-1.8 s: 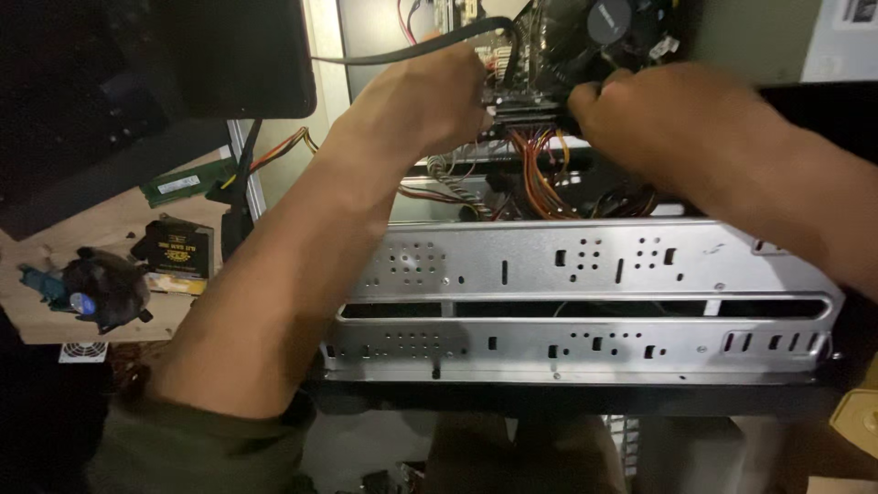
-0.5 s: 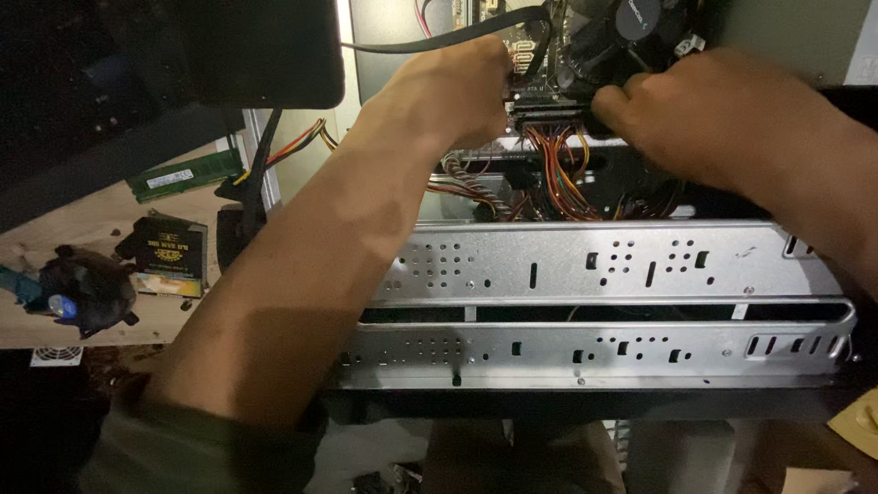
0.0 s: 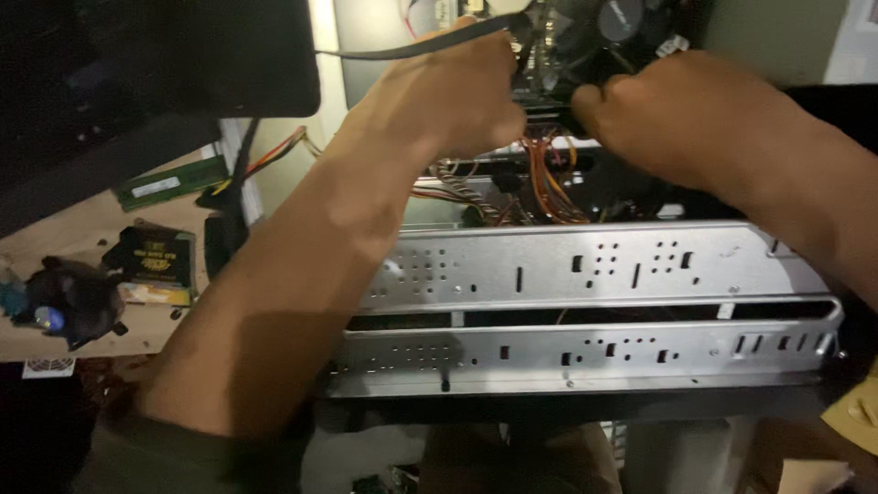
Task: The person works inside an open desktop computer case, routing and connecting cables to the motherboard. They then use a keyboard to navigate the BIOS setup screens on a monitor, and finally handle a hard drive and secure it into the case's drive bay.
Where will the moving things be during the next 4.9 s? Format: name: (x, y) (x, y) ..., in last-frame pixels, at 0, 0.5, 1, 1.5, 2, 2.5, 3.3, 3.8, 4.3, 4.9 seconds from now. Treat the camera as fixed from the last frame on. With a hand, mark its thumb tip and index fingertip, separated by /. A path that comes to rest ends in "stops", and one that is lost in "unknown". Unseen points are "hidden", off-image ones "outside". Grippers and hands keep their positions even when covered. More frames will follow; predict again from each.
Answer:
green RAM stick: (565, 106) (582, 109) (588, 117) (570, 105) (563, 98) (550, 109) stops
left hand: (488, 111)/(487, 89) (528, 133)/(492, 119) (547, 128)/(501, 117) (541, 93)/(491, 80) (539, 82)/(501, 77) (819, 235)/(738, 171) (836, 407)/(809, 298) outside/(701, 417) outside outside
right hand: (631, 122)/(619, 110) (728, 163)/(701, 142) (728, 157)/(721, 134) (688, 79)/(684, 87) (690, 82)/(678, 89) unknown

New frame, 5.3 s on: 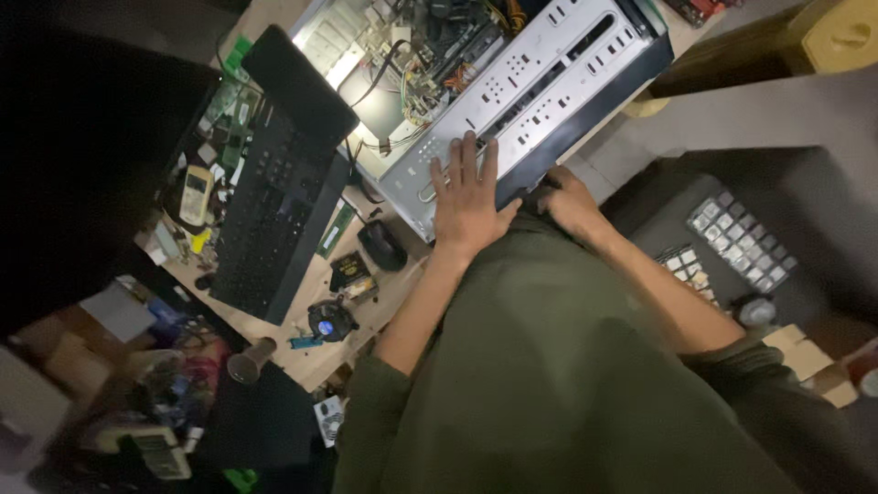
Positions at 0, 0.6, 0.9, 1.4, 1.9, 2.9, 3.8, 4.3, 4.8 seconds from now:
left hand: (516, 204)/(488, 140) (486, 217)/(465, 156) (478, 212)/(460, 155) (372, 181)/(363, 174) (324, 193)/(268, 162) (329, 194)/(274, 164) (331, 193)/(275, 167) (336, 193)/(276, 168) (327, 194)/(274, 165)
right hand: (539, 199)/(539, 173) (516, 146)/(510, 138) (514, 140)/(508, 126) (506, 127)/(501, 120) (504, 124)/(497, 114) (497, 122)/(494, 117) (497, 127)/(496, 122) (504, 128)/(503, 122) (507, 129)/(506, 126)

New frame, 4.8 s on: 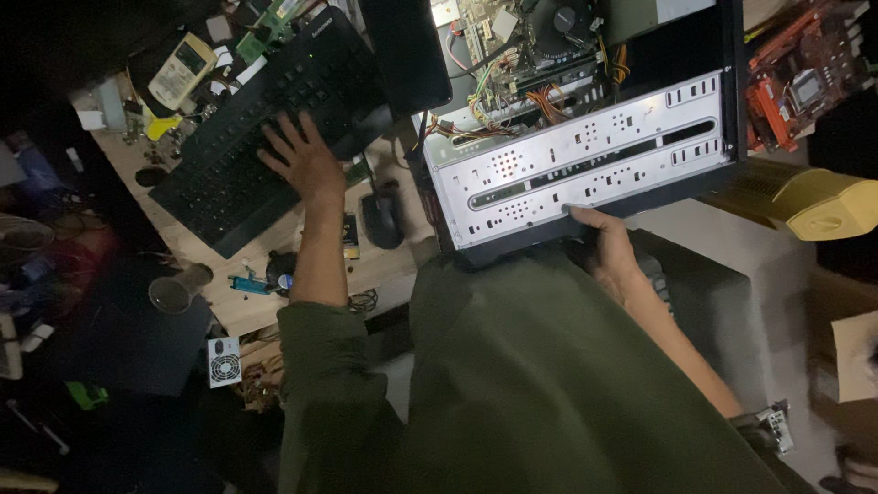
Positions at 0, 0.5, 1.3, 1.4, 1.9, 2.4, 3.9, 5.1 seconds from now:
left hand: (342, 161)/(299, 108) (335, 151)/(296, 99) (339, 172)/(300, 154) (343, 227)/(320, 217) (231, 323)/(243, 328) (241, 295)/(243, 305) (213, 293)/(236, 288) (201, 287)/(224, 285)
right hand: (575, 210)/(567, 200) (573, 206)/(565, 194) (385, 223)/(384, 206) (334, 172)/(326, 151) (293, 121)/(294, 85) (307, 126)/(304, 96) (292, 131)/(287, 95) (293, 122)/(289, 80)

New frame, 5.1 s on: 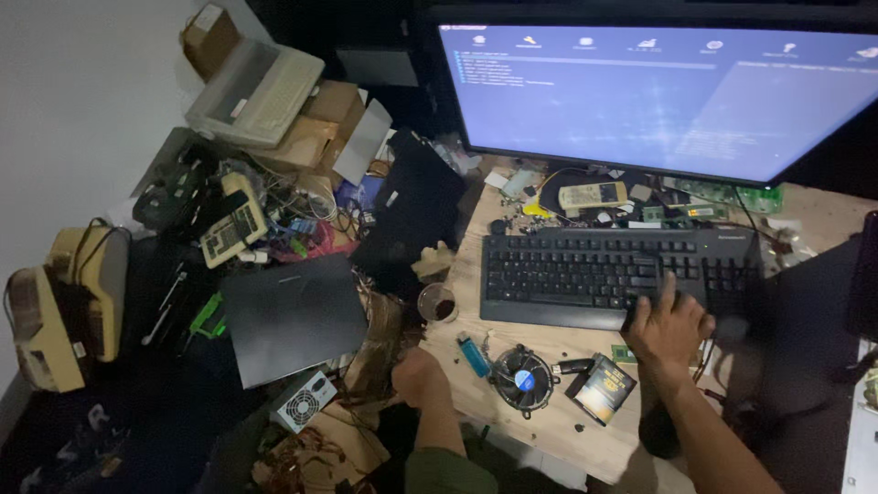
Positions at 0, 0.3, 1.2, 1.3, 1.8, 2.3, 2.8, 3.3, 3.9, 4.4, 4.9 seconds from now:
left hand: (409, 352)/(420, 367) (410, 352)/(424, 368) (409, 353)/(421, 373) (413, 351)/(427, 371) (412, 355)/(423, 376) (406, 363)/(431, 382) (407, 357)/(426, 380) (409, 363)/(425, 373) (435, 273)/(437, 254) (466, 263)/(478, 247) (476, 269)/(483, 254)
right hand: (640, 303)/(671, 274) (642, 301)/(673, 275) (641, 305)/(661, 280) (642, 304)/(662, 278) (643, 307)/(666, 283) (643, 313)/(664, 289) (642, 311)/(663, 287) (639, 312)/(660, 288) (630, 307)/(653, 278) (626, 330)/(650, 278) (632, 325)/(656, 278)

